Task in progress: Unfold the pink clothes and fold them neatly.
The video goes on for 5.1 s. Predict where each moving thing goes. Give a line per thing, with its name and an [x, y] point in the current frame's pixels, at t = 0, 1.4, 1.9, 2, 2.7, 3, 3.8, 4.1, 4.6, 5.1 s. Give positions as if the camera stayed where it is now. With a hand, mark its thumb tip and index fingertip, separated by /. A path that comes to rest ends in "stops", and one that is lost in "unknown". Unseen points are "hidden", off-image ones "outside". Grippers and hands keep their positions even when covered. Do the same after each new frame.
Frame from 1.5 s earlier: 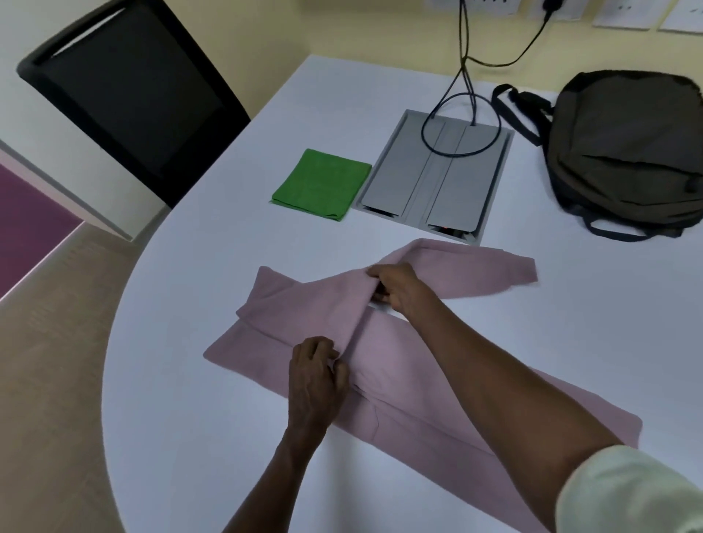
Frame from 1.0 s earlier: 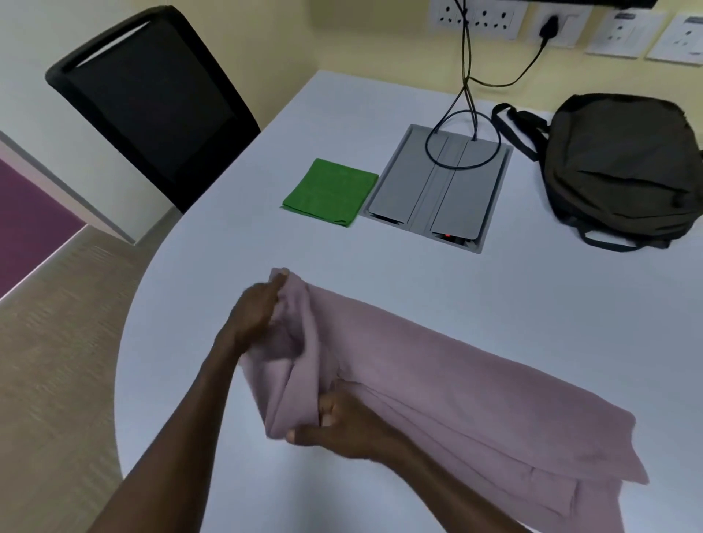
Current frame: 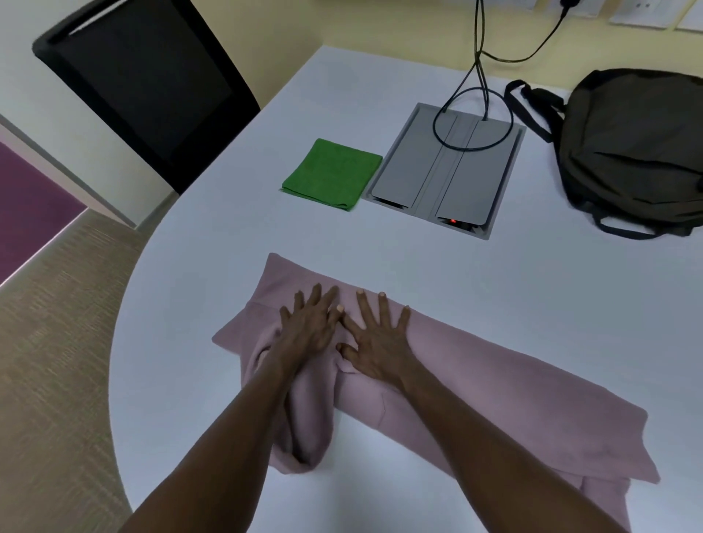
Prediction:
pink sweatshirt: [445, 379] [443, 410] [400, 491] [399, 489] [411, 398] [425, 383] stops
left hand: [338, 307]/[333, 287] [289, 333]/[282, 343] unknown
right hand: [338, 345]/[341, 310] [329, 389]/[358, 336] outside outside [564, 287]/[538, 271] [611, 328]/[601, 318] [607, 422]/[604, 419] [614, 423]/[618, 440] [542, 426]/[552, 384] [594, 430]/[641, 431]

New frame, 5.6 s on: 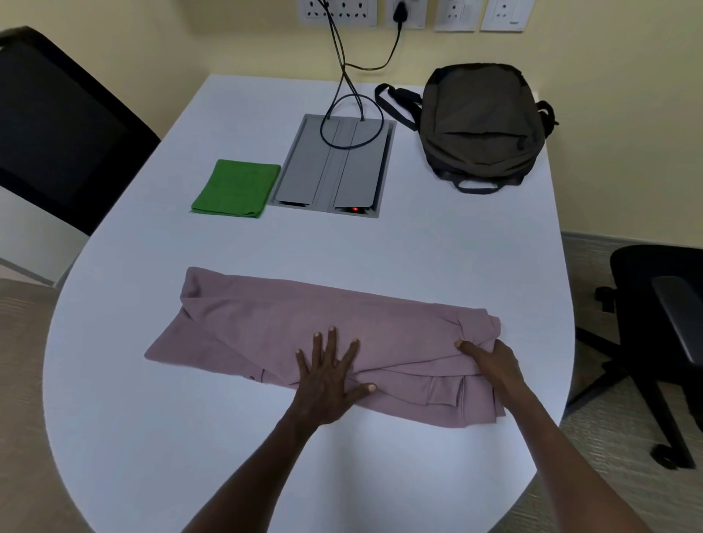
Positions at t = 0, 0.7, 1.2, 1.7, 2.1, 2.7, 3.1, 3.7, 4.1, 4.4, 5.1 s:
pink sweatshirt: [338, 335] [371, 332] [335, 342] [319, 322] [312, 336] [307, 343] [313, 350] [308, 351] [288, 332] [278, 286] [296, 326]
left hand: [373, 386]/[355, 338] [395, 371]/[385, 349] [277, 359]/[267, 349] [220, 344]/[250, 347] [236, 363]/[226, 351] [263, 338]/[258, 319] [279, 340]/[261, 317] [274, 338]/[264, 332] [228, 274]/[223, 304] [216, 275]/[191, 278] [236, 335]/[225, 318]
right hand: [456, 340]/[471, 337] [472, 279]/[478, 274] [323, 268]/[345, 241] [200, 325]/[227, 297] [258, 371]/[260, 328] [272, 357]/[272, 320] [307, 331]/[323, 298] [339, 316]/[344, 309] [302, 327]/[295, 313] [296, 294]/[283, 292] [328, 368]/[319, 334]

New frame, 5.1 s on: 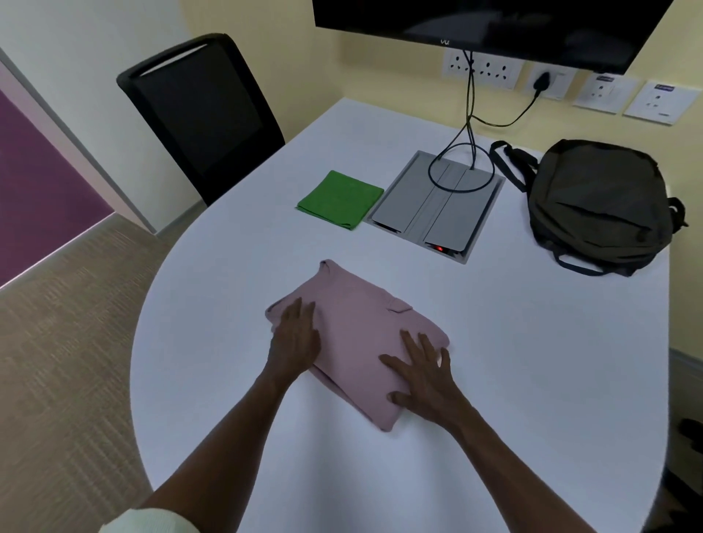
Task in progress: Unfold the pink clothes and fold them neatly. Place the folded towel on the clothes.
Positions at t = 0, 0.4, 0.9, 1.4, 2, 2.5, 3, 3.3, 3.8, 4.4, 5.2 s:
pink sweatshirt: [357, 341] [355, 342] [340, 332] stops
folded green towel: [341, 199] [341, 199] [341, 199] [341, 199] [341, 199] [341, 199] [341, 199] [341, 199] [341, 199] [339, 203] [332, 289]
left hand: [311, 330]/[305, 311] [319, 338]/[312, 310] [361, 346]/[340, 298] [350, 337]/[329, 290] [341, 332]/[321, 288] [336, 337]/[321, 277] [311, 346]/[309, 272] [311, 348]/[308, 271] [311, 347]/[309, 273] [310, 346]/[308, 273] [306, 290]/[311, 294]
right hand: [388, 393]/[385, 356] [374, 375]/[387, 319] [363, 394]/[377, 328] [353, 381]/[368, 324] [340, 372]/[360, 320] [338, 368]/[361, 321] [333, 365]/[354, 319] [345, 312]/[348, 297] [363, 233]/[361, 228] [357, 219]/[362, 224] [355, 352]/[346, 349]

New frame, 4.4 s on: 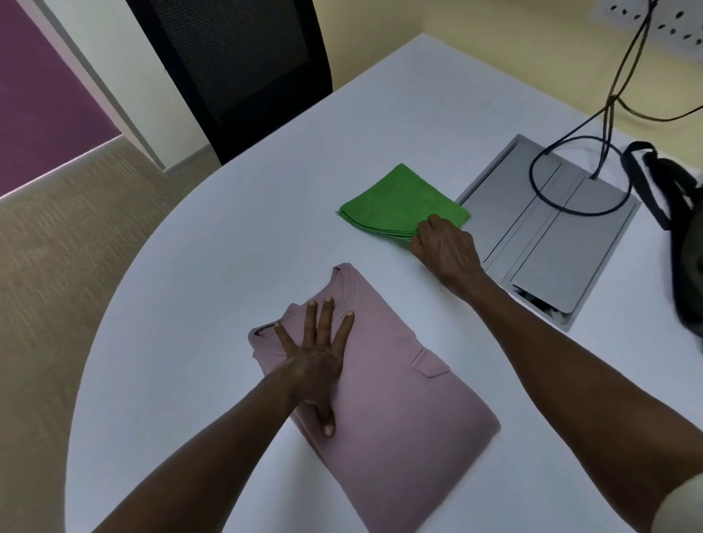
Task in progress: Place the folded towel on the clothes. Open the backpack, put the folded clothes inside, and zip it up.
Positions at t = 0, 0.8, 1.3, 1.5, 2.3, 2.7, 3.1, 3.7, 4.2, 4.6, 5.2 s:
pink sweatshirt: [373, 398] [373, 398] [373, 398] [373, 398] [364, 385] [414, 364] [453, 332] [462, 328] [467, 335] stops
folded green towel: [402, 204] [382, 373] [373, 383] [369, 382] [369, 379] [423, 357] [464, 321] [473, 316] stops
left hand: [329, 428]/[342, 310] [340, 368]/[347, 373] [318, 383]/[309, 399] [319, 391]/[303, 391] [319, 399]/[280, 401] [373, 380]/[350, 390] [418, 350]/[398, 360] [427, 347]/[405, 363] [445, 438]/[414, 405] outside/[415, 490] outside
right hand: [426, 238]/[432, 247] [403, 493]/[392, 497] [384, 519]/[385, 527] [386, 451]/[397, 412] outside/[367, 439] [423, 514]/[429, 409] [479, 461]/[477, 368] [476, 441]/[483, 361] [513, 462]/[522, 411] outside/[591, 505] outside

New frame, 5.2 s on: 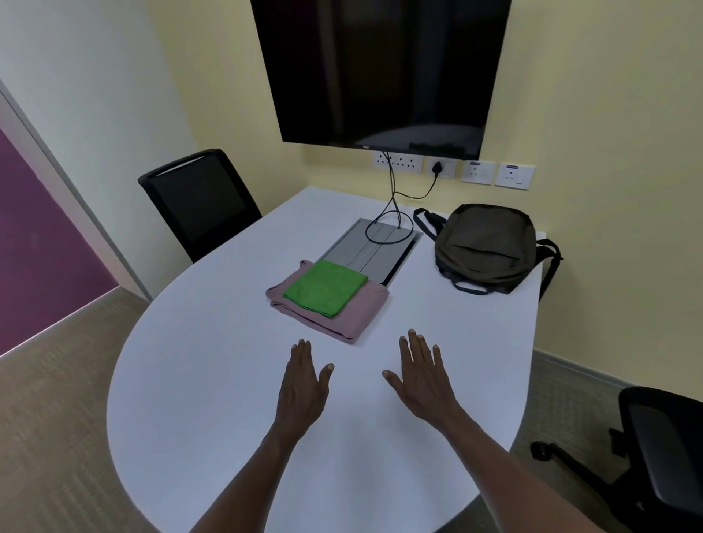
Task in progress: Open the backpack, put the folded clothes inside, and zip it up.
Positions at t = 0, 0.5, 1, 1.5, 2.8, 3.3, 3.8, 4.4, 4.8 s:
gray and black backpack: [485, 247] [485, 247] [485, 247] [485, 247] [488, 246] [490, 254] [502, 281] [501, 280] [500, 286]
left hand: [327, 366]/[303, 343] [404, 343]/[376, 324] [449, 322]/[419, 307] [459, 293]/[432, 281] [486, 255]/[470, 258] [462, 252]/[441, 255] [476, 247]/[461, 275] [475, 249]/[471, 253] [468, 254]/[464, 250]
right hand: [390, 367]/[405, 339] [488, 345]/[484, 317] [530, 313]/[519, 294] [519, 292]/[530, 270] [512, 261]/[517, 275] [520, 269]/[519, 269] [548, 276]/[539, 282] [537, 256]/[540, 251] [542, 255]/[545, 247]

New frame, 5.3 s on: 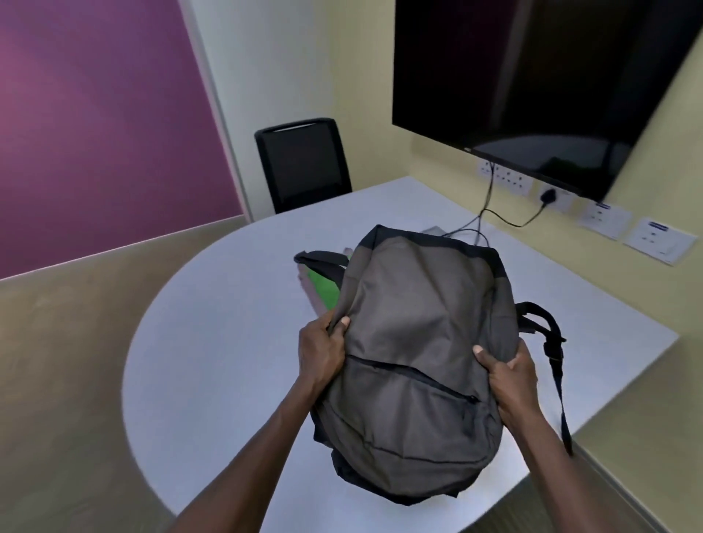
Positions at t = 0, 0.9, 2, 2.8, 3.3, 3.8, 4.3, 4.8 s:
gray and black backpack: [417, 360] [198, 344] [198, 337] [198, 330] stops
left hand: [344, 318]/[348, 305] [143, 353]/[150, 353] [152, 370]/[139, 367] [277, 337]/[260, 334] [258, 332]/[252, 339] [251, 337]/[244, 341] [249, 335]/[246, 340] [254, 331]/[250, 338]
right hand: [473, 347]/[489, 331] [259, 315]/[267, 301] [269, 312]/[277, 304] [277, 323]/[274, 325] [277, 326]/[275, 321] [262, 315]/[265, 311] [276, 324]/[270, 321] [277, 372]/[274, 375]

